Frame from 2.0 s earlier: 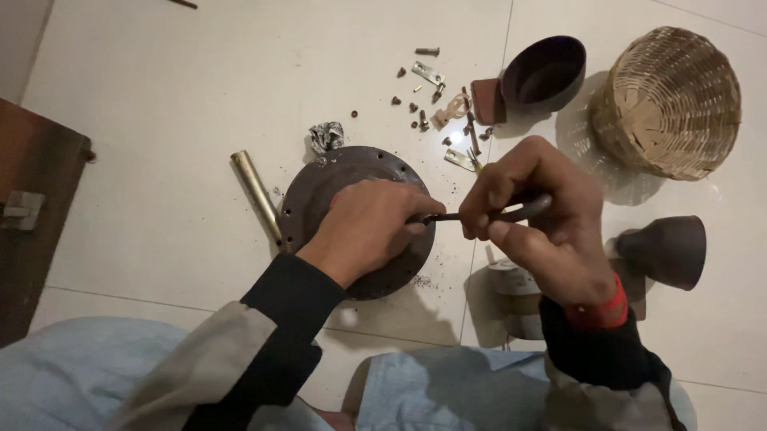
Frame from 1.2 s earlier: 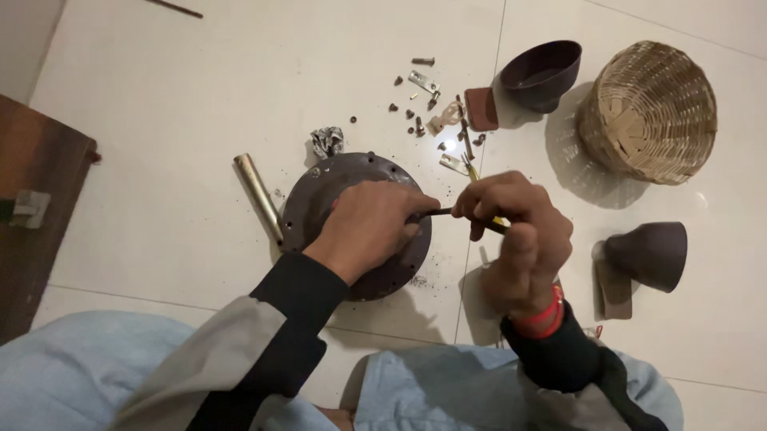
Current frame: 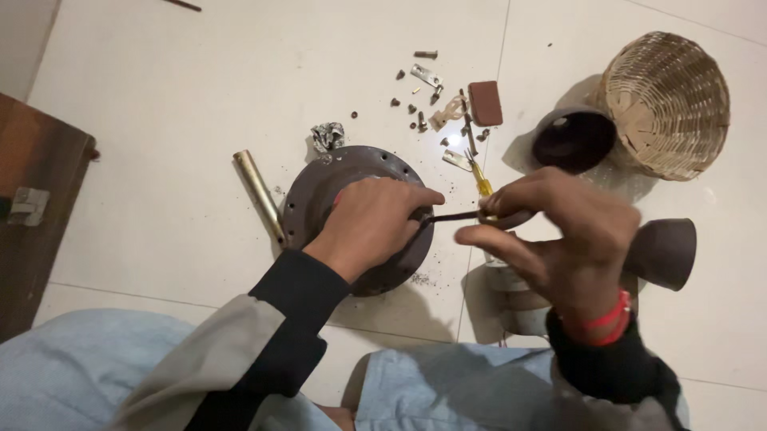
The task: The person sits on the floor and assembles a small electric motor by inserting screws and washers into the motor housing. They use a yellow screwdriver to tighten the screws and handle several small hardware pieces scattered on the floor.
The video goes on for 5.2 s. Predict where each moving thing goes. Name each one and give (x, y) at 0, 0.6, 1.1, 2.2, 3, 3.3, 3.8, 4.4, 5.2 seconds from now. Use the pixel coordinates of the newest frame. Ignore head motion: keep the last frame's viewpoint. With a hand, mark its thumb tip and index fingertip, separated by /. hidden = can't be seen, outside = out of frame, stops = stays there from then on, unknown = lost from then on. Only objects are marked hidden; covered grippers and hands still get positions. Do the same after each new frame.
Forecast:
round dark brown motor housing: (357, 220) (355, 204) (366, 200) (367, 201) (363, 198) (369, 199) (366, 201) stops
dark metal rod tool: (477, 215) (473, 214) (464, 233) (466, 236) (463, 233) (470, 219) (467, 220) (468, 230) (466, 231)
left hand: (414, 224)/(437, 198) (433, 212)/(441, 194) (427, 232)/(430, 200) (433, 227)/(432, 215) (432, 233)/(447, 190) (436, 237)/(447, 208) (433, 229)/(438, 216) (431, 232)/(440, 214) (438, 235)/(439, 218)
right hand: (461, 225)/(498, 201) (459, 220)/(472, 198) (490, 247)/(507, 253) (489, 241)/(514, 231) (478, 249)/(482, 234) (488, 221)/(490, 217) (497, 219)/(487, 213) (470, 225)/(471, 225) (499, 240)/(515, 244)

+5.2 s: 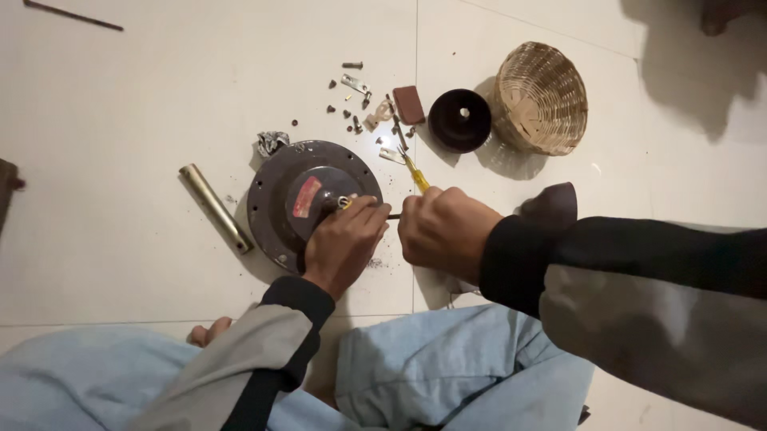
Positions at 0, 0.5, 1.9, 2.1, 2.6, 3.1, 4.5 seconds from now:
round dark brown motor housing: (315, 207) (311, 207) (313, 203) (315, 202) (310, 199) (315, 199) (317, 192)
left hand: (384, 226)/(384, 210) (382, 215)/(380, 207) (384, 224)/(383, 200) (385, 226)/(385, 199) (380, 210)/(379, 203) (382, 217)/(382, 199) (386, 220)/(391, 186)
right hand: (437, 221)/(450, 222) (445, 215)/(452, 200) (434, 226)/(447, 224) (422, 219)/(432, 221) (405, 219)/(420, 207) (435, 222)/(451, 208) (424, 206)/(422, 201)

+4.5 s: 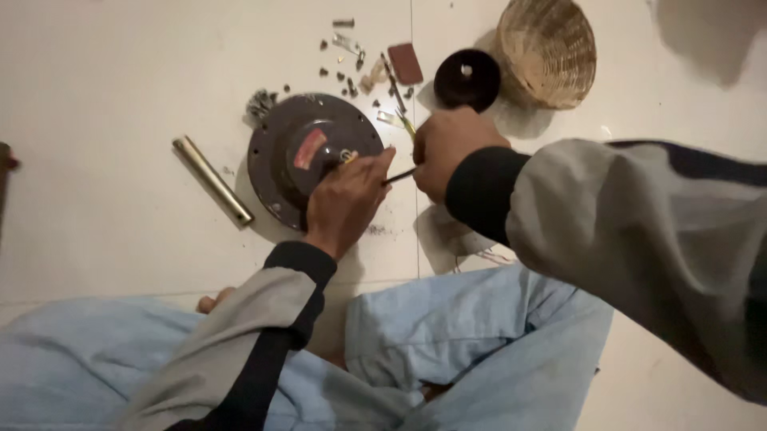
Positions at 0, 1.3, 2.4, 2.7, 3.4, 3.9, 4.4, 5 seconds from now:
dark metal rod tool: (411, 172) (407, 164) (406, 185) (403, 173) (410, 177) (408, 176) (442, 142) (386, 140)
left hand: (388, 188)/(391, 152) (382, 174)/(383, 137) (382, 185)/(390, 148) (383, 181)/(389, 147) (391, 185)/(392, 153) (386, 183)/(390, 157) (386, 178)/(393, 142) (333, 137)/(311, 112)
right hand: (425, 170)/(423, 165) (428, 160)/(433, 154) (437, 184)/(441, 187) (417, 174)/(427, 160) (437, 182)/(445, 169) (428, 182)/(441, 179) (459, 140)/(475, 140) (404, 179)/(409, 162)

